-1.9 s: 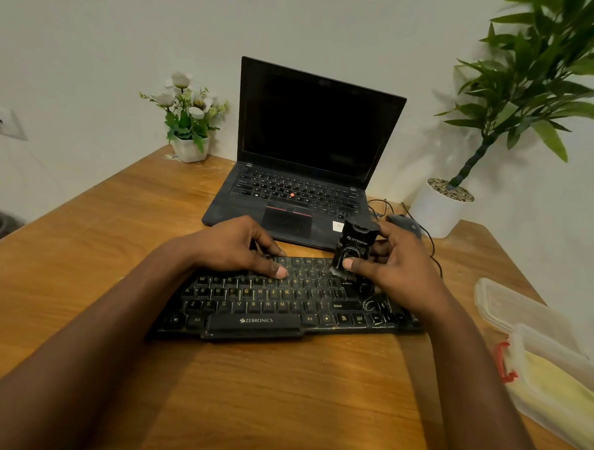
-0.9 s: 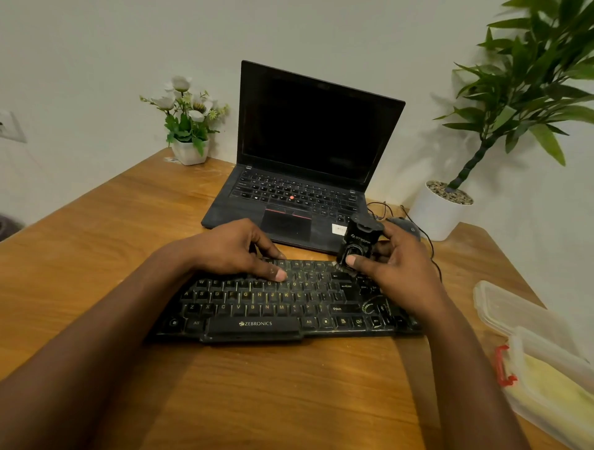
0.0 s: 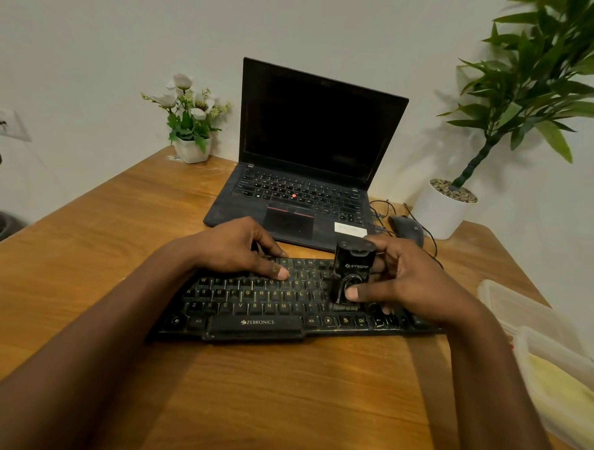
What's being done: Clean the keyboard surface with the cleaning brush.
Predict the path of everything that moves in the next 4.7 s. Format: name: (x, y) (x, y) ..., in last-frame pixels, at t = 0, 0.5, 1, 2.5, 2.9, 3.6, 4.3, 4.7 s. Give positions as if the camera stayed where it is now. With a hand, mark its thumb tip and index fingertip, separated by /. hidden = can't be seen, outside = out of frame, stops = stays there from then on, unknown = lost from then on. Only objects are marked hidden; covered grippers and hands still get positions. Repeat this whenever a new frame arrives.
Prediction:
black cleaning brush: (352, 274) (351, 279) (349, 287) (342, 286) (327, 297) (301, 290) (301, 284) (355, 261)
right hand: (350, 294)/(345, 256) (350, 300)/(346, 269) (348, 308)/(340, 275) (340, 305)/(333, 271) (329, 317)/(319, 284) (302, 315)/(294, 278) (302, 308)/(297, 271) (350, 282)/(352, 246)

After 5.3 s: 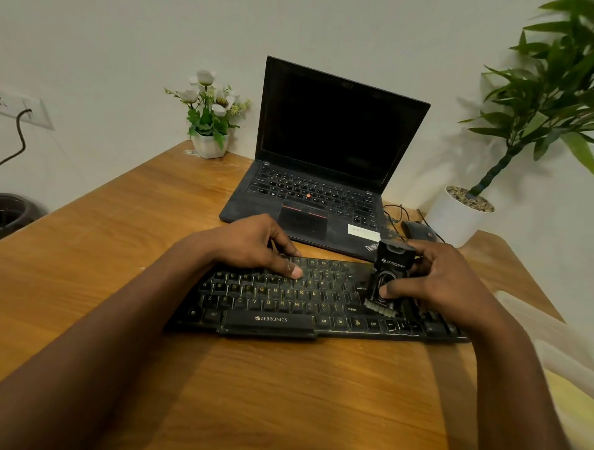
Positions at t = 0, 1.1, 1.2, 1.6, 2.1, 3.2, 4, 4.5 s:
black cleaning brush: (389, 276) (375, 245) (390, 249) (381, 246) (397, 249) (407, 249) (437, 251) (453, 253)
right hand: (380, 290)/(383, 260) (364, 262)/(378, 235) (380, 261)/(395, 232) (369, 264)/(384, 232) (384, 263)/(397, 232) (395, 263)/(412, 230) (421, 262)/(441, 242) (433, 263)/(453, 246)

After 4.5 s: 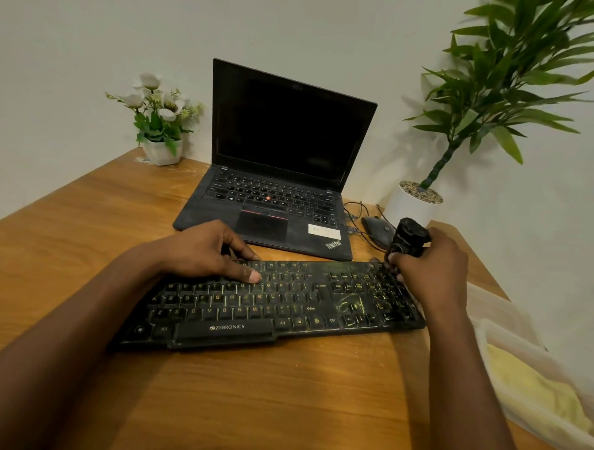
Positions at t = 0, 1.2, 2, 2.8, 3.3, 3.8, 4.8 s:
black cleaning brush: (405, 244) (382, 248) (353, 258) (364, 257) (369, 250) (380, 248) (400, 250)
right hand: (388, 256)/(405, 238) (371, 260)/(386, 234) (347, 276)/(356, 242) (357, 272)/(366, 243) (358, 269)/(374, 236) (370, 263)/(385, 237) (388, 262)/(401, 248)

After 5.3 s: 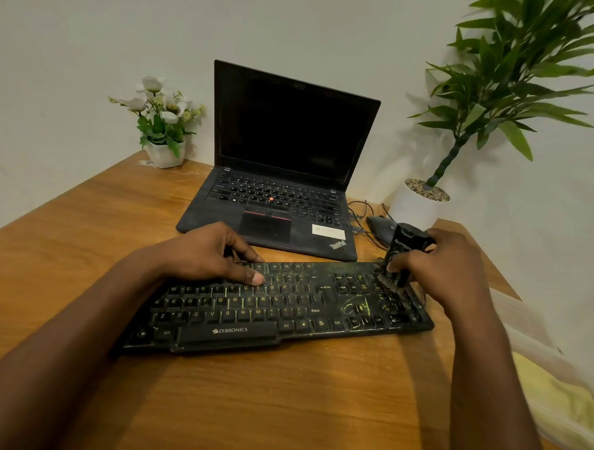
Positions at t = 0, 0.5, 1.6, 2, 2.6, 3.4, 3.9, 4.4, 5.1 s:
black cleaning brush: (403, 254) (383, 251) (390, 254) (423, 295) (397, 270) (391, 252) (391, 254) (392, 258) (416, 272)
left hand: (261, 278)/(265, 269) (318, 338)/(313, 253) (310, 353)/(304, 261) (310, 354)/(303, 260) (310, 354)/(304, 258) (308, 355)/(303, 268) stops
right hand: (388, 265)/(402, 251) (370, 262)/(387, 234) (375, 273)/(392, 244) (417, 311)/(421, 285) (396, 291)/(399, 267) (384, 272)/(395, 247) (385, 276)/(395, 251) (387, 281)/(393, 252) (414, 292)/(418, 268)

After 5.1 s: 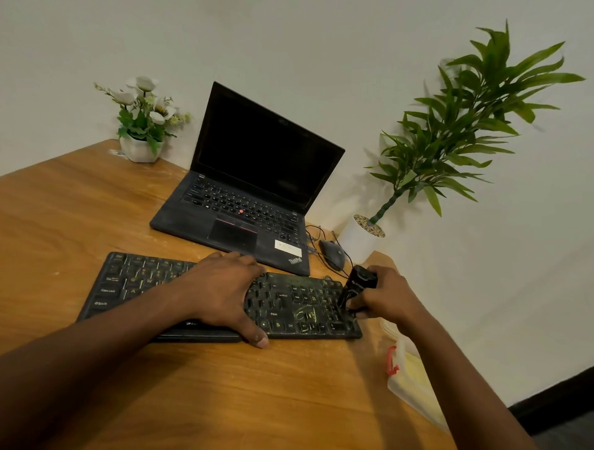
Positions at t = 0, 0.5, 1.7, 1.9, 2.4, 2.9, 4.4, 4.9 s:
black cleaning brush: (355, 289) (356, 284) (358, 278) (370, 301) (361, 281) (368, 294) (368, 312) (320, 295)
right hand: (352, 305)/(358, 287) (348, 300)/(357, 283) (350, 294)/(361, 279) (367, 314)/(373, 300) (355, 295)/(363, 280) (363, 304)/(368, 293) (363, 323)/(368, 306) (308, 309)/(320, 286)

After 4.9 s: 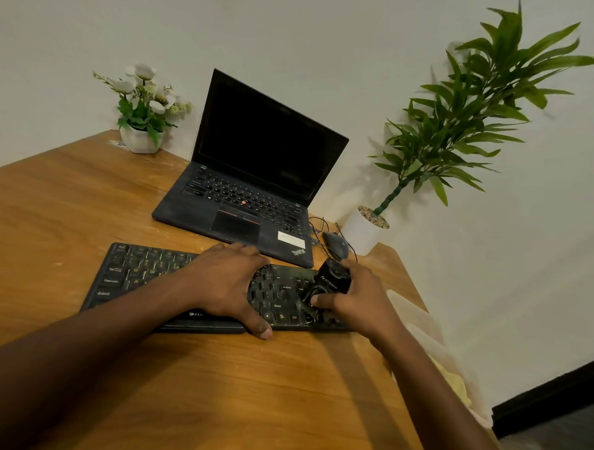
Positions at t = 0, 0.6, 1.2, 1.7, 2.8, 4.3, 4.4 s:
black cleaning brush: (324, 286) (320, 288) (335, 281) (332, 290) (321, 295) (316, 280) (328, 278)
right hand: (312, 300)/(324, 277) (311, 304)/(322, 280) (325, 292)/(336, 266) (327, 301)/(335, 277) (312, 310)/(322, 284) (308, 295)/(317, 269) (321, 294)/(329, 269)

